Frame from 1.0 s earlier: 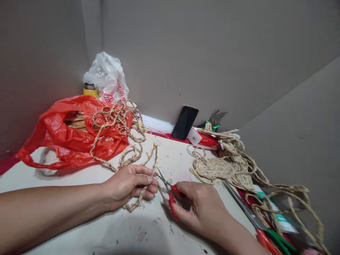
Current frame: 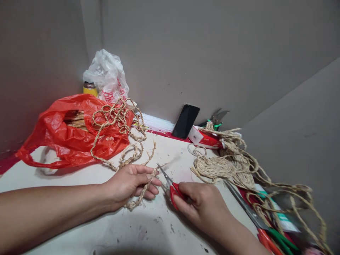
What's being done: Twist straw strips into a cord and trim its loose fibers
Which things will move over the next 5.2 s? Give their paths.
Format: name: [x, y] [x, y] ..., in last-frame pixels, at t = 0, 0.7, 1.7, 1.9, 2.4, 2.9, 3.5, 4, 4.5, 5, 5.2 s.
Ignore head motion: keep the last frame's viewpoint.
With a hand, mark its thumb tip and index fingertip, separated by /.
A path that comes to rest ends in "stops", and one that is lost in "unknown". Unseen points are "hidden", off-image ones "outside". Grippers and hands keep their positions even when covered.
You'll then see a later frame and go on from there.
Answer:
small red-handled scissors: [171, 184] [172, 186] [169, 187] [170, 184] [169, 186] [169, 187] [170, 186] [171, 184] [174, 191] [172, 194] [173, 190]
twisted straw cord: [151, 177] [150, 173] [151, 173] [151, 172] [150, 171] [151, 173] [154, 176] [155, 177] [151, 167] stops
left hand: [155, 178]/[155, 175] [153, 175]/[151, 171] [151, 172]/[151, 170] [148, 173]/[150, 169] [148, 173]/[150, 168] [150, 174]/[152, 170] [157, 181]/[154, 176] [158, 182]/[155, 175] [155, 175]/[151, 166] [156, 179]/[153, 168] [153, 175]/[152, 167]
right hand: [174, 194]/[184, 205] [175, 196]/[188, 206] [174, 196]/[183, 203] [175, 194]/[184, 200] [175, 195]/[184, 202] [174, 196]/[183, 204] [174, 195]/[183, 204] [175, 194]/[185, 204] [175, 204]/[193, 211] [171, 206]/[191, 214] [172, 204]/[192, 211]

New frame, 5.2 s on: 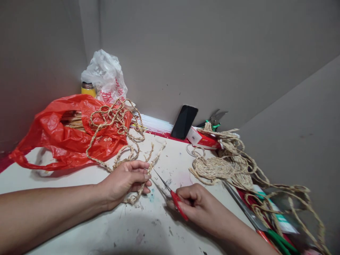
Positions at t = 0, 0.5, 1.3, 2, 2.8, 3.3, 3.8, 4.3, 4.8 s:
small red-handled scissors: [172, 192] [172, 195] [171, 196] [174, 197] [171, 184] [169, 188] stops
twisted straw cord: [150, 169] [152, 173] [152, 174] [149, 170] [150, 169] [150, 171] [150, 173] [150, 173] [152, 177]
right hand: [171, 206]/[191, 213] [170, 209]/[191, 217] [171, 211]/[190, 221] [172, 210]/[192, 222] [175, 193]/[185, 197] [173, 197]/[182, 203] [174, 197]/[182, 201] [175, 196]/[183, 201] [173, 198]/[183, 206]

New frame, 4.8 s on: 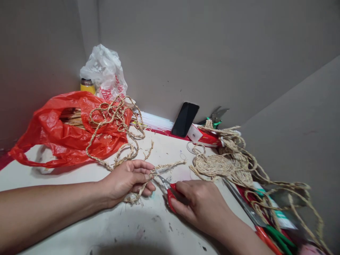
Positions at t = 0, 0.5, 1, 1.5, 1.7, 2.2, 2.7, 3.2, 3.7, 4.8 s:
small red-handled scissors: [168, 187] [169, 187] [171, 186] [169, 185] [173, 180] [170, 187] [169, 187] [169, 185] stops
twisted straw cord: [152, 174] [152, 172] [150, 167] [151, 169] [152, 171] [152, 169] [152, 170] [151, 168] [150, 170] [152, 174]
left hand: [153, 177]/[153, 169] [150, 177]/[152, 169] [149, 172]/[150, 165] [152, 174]/[151, 167] [154, 175]/[151, 168] [153, 178]/[151, 165] [152, 180]/[151, 166] [153, 176]/[150, 165] [154, 173]/[156, 173] [152, 175]/[157, 175]
right hand: [173, 195]/[183, 203] [172, 192]/[181, 201] [176, 198]/[186, 203] [172, 195]/[182, 205] [176, 189]/[184, 200] [174, 197]/[185, 203] [171, 198]/[183, 206] [172, 193]/[181, 204] [172, 192]/[182, 201] [174, 196]/[184, 202]

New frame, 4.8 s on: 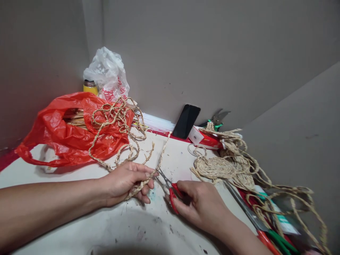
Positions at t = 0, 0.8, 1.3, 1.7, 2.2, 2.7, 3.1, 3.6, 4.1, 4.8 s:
small red-handled scissors: [171, 186] [171, 187] [171, 188] [171, 190] [172, 191] [170, 192] [170, 191] [176, 181] [168, 185] [169, 187]
left hand: [153, 176]/[158, 176] [154, 178]/[158, 177] [155, 179]/[158, 178] [157, 180]/[157, 181] [157, 180]/[157, 179] [157, 182]/[156, 181] [156, 181]/[157, 179] [153, 173]/[149, 170] [155, 178]/[150, 172] [157, 179]/[153, 172]
right hand: [174, 197]/[185, 204] [176, 198]/[186, 206] [176, 199]/[186, 206] [175, 201]/[187, 210] [176, 201]/[191, 211] [174, 202]/[189, 210] [175, 201]/[191, 212] [177, 192]/[192, 204] [173, 195]/[180, 197] [172, 195]/[183, 206]

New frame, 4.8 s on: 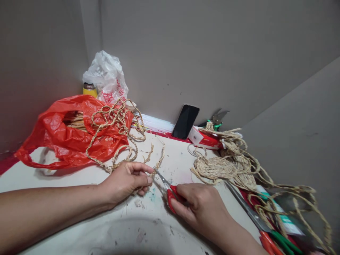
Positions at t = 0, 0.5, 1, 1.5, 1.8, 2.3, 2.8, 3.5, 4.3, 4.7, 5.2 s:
small red-handled scissors: [169, 188] [171, 183] [173, 180] [174, 178] [174, 193] [175, 186] [177, 181] [168, 187] [166, 190] [170, 185] [167, 189]
twisted straw cord: [153, 173] [152, 170] [149, 173] [150, 171] [149, 167] [156, 170] [154, 168] [152, 170] [153, 173] [151, 170] [150, 169]
left hand: [156, 180]/[153, 173] [153, 178]/[152, 170] [151, 179]/[155, 170] [152, 181]/[156, 171] [154, 178]/[154, 164] [156, 176]/[156, 170] [154, 172]/[151, 171] [154, 179]/[151, 173] [155, 182]/[152, 176] [153, 178]/[151, 172] [153, 175]/[150, 167]

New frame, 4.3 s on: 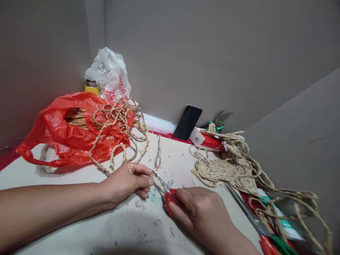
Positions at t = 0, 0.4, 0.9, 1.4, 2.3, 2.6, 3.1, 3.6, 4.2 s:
twisted straw cord: [155, 174] [153, 171] [152, 169] [152, 167] [155, 171] [155, 172] [155, 173] [155, 174] [152, 172]
left hand: [157, 183]/[153, 176] [155, 179]/[153, 172] [155, 176]/[152, 168] [154, 171]/[151, 168] [155, 177]/[155, 175] [153, 179]/[155, 178] [151, 177]/[153, 176] [151, 176]/[152, 176] [150, 172]/[150, 171]
right hand: [171, 199]/[181, 208] [174, 197]/[186, 208] [170, 199]/[181, 209] [172, 199]/[184, 211] [175, 201]/[188, 209] [175, 201]/[186, 209] [175, 203]/[188, 211] stops

